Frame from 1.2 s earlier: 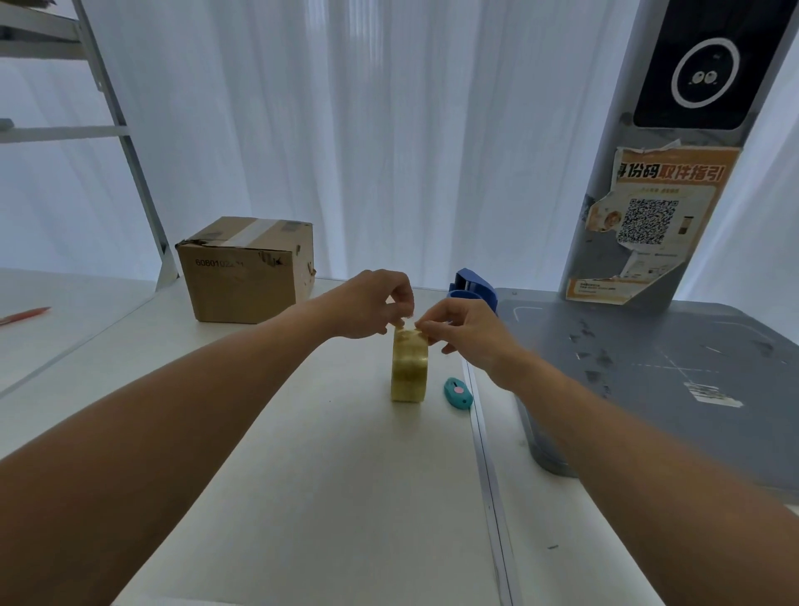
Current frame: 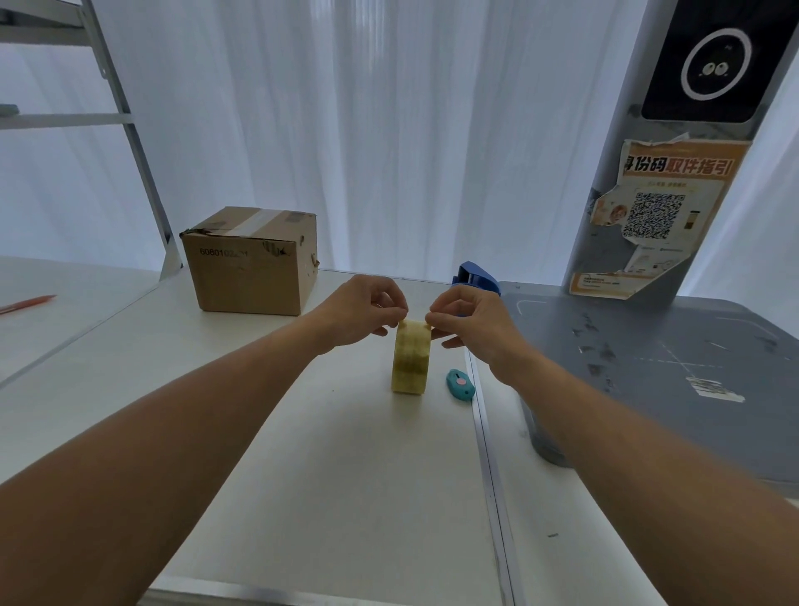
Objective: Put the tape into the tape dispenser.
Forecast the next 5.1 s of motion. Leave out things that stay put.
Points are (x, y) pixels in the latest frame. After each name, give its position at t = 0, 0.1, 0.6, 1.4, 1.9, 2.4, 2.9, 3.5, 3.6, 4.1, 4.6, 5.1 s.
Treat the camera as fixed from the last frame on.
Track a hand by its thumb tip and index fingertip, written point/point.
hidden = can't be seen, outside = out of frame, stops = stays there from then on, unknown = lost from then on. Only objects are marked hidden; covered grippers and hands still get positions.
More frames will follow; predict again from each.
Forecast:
left hand: (403, 312)/(404, 310) (404, 313)/(404, 312) (405, 315)/(409, 308) (401, 318)/(406, 313) (422, 307)/(410, 313) (416, 314)/(413, 317) (409, 318)/(412, 319) (407, 335)/(407, 346) (403, 332)/(405, 347) (414, 335)/(414, 347) (409, 315)/(406, 337) (412, 333)/(403, 319)
right hand: (428, 316)/(432, 312) (429, 315)/(432, 313) (433, 314)/(432, 310) (440, 317)/(431, 314) (426, 311)/(431, 310) (424, 315)/(425, 314) (426, 309)/(429, 322) (412, 341)/(406, 324) (414, 337)/(409, 328) (420, 342)/(418, 332) (425, 320)/(421, 324) (429, 313)/(428, 335)

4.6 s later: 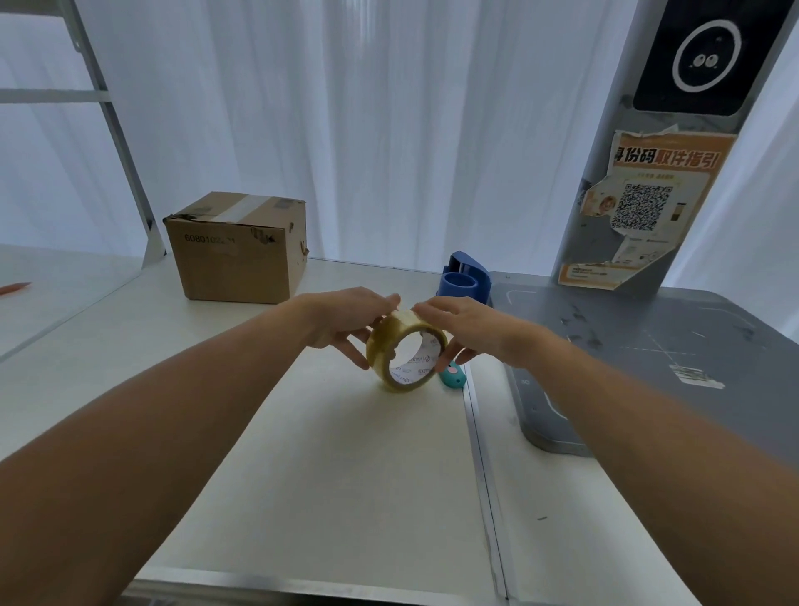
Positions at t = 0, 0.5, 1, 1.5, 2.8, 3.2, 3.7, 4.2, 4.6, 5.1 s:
clear yellowish tape roll: (407, 351) (406, 343) (398, 324) (396, 315) (410, 287) stops
small teal box cutter: (452, 374) (452, 374) (452, 374) (452, 374) (452, 374) (452, 374) (452, 374) (410, 347) (369, 328) (353, 301)
left hand: (401, 303)/(398, 326) (403, 322)/(395, 308) (377, 316)/(381, 307) (385, 325)/(379, 300) (412, 299)/(395, 288) (400, 291)/(376, 277) (397, 317)/(399, 312) (368, 321)/(369, 318) (336, 322)/(339, 319) (335, 303)/(338, 299)
right hand: (417, 309)/(413, 313) (421, 302)/(420, 324) (434, 327)/(423, 323) (427, 323)/(423, 312) (433, 303)/(427, 291) (444, 303)/(437, 305) (443, 373)/(454, 362) (399, 348)/(406, 334) (358, 328)/(370, 318) (342, 299)/(359, 301)

